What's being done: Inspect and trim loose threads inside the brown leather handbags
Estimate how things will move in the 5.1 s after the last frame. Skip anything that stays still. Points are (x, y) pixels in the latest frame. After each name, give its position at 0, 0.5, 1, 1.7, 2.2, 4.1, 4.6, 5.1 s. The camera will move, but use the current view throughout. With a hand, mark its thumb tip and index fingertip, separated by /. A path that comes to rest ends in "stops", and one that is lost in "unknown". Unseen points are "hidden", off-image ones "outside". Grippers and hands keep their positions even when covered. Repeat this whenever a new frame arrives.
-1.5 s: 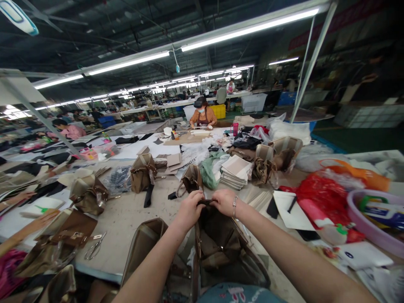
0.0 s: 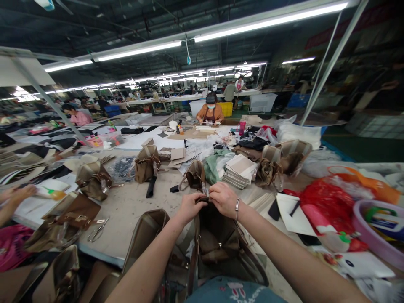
brown leather handbag: (218, 236) (217, 236) (219, 236) (219, 234) (220, 234) (221, 209) (221, 219) (218, 230)
right hand: (210, 199)/(210, 201) (211, 199)/(212, 199) (211, 197)/(212, 197) (212, 198)/(215, 201) (214, 202)/(212, 199) (244, 215)/(236, 212) (234, 214)/(229, 207) (254, 253)/(243, 235)

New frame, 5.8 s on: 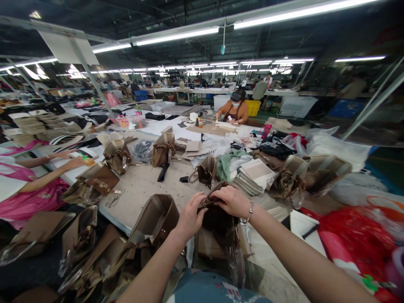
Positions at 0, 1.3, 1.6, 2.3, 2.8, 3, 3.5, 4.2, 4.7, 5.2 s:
brown leather handbag: (219, 227) (224, 223) stops
right hand: (216, 205)/(212, 200) (222, 204)/(214, 202) (225, 203)/(216, 204) (218, 205)/(212, 202) (219, 202)/(214, 204) (218, 202)/(214, 203) (214, 201)/(214, 201) (217, 202)/(210, 202) (217, 201)/(211, 203) (214, 196)/(217, 197)

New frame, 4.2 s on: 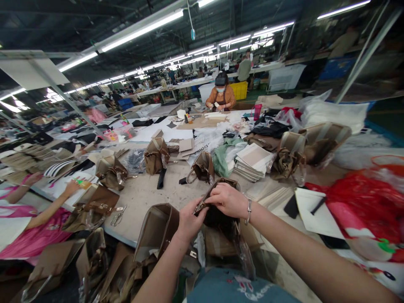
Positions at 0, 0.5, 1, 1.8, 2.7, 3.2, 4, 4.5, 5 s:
left hand: (206, 208)/(205, 199) (206, 210)/(207, 200) (205, 207)/(206, 200) (204, 207)/(206, 202) (206, 203)/(195, 190) (206, 201)/(203, 190) (211, 202)/(206, 192) (205, 194)/(204, 197) (208, 198)/(205, 193)
right hand: (213, 203)/(206, 204) (213, 202)/(207, 205) (209, 197)/(213, 197) (214, 199)/(210, 202) (207, 194)/(211, 196) (217, 193)/(220, 191) (215, 187)/(217, 187) (220, 184)/(218, 178) (218, 179)/(219, 180)

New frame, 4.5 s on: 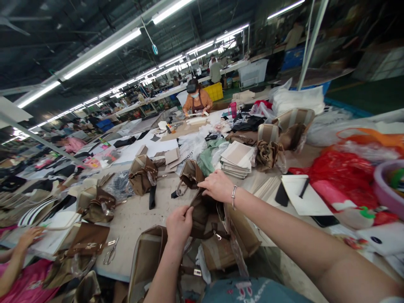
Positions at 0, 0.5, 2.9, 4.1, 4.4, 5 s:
brown leather handbag: (218, 231) (217, 229) (199, 226) (207, 224) (205, 222) (207, 231)
left hand: (190, 208)/(191, 211) (194, 212)/(191, 207) (190, 200)/(191, 202) (194, 198)/(192, 196) (197, 199)/(193, 201) (190, 220)/(183, 229)
right hand: (203, 194)/(200, 188) (200, 189)/(202, 190) (204, 201)/(187, 195) (206, 190)/(206, 170) (219, 231)/(224, 198) (222, 206)/(214, 201)

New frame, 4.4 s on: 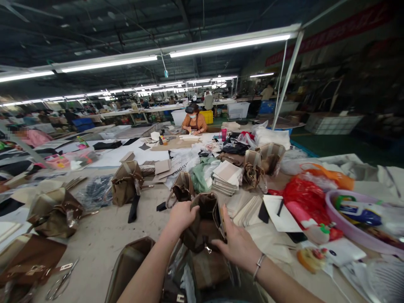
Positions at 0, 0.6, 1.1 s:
brown leather handbag: (205, 229) (208, 237) (210, 243)
left hand: (198, 206)/(192, 209) (195, 224)/(186, 234) (204, 216)/(205, 211)
right hand: (219, 238)/(225, 206) (221, 214)/(213, 209) (215, 218)/(212, 215)

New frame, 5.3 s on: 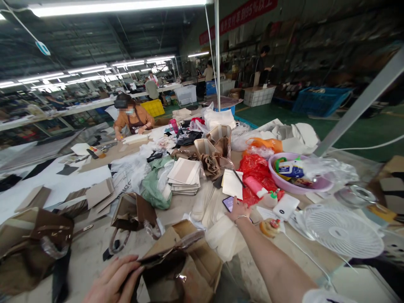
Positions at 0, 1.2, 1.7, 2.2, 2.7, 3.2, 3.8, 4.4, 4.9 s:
brown leather handbag: (177, 271) outside outside outside outside outside outside outside outside
smartphone: (230, 205) (236, 223) stops
left hand: (139, 277)/(138, 264) (131, 279)/(133, 281) (129, 279)/(128, 285) (133, 266)/(131, 273) (130, 268)/(128, 274) (132, 266)/(132, 270) (119, 301)/(113, 285) (121, 270)/(120, 275) (121, 265)/(121, 270)
right hand: (227, 212)/(237, 197) (153, 281)/(153, 251) (158, 269)/(155, 266) (156, 266)/(165, 263) (146, 265)/(158, 261) (142, 280)/(151, 257) (149, 267)/(165, 262) (154, 259)/(169, 255) (155, 257)/(170, 251)

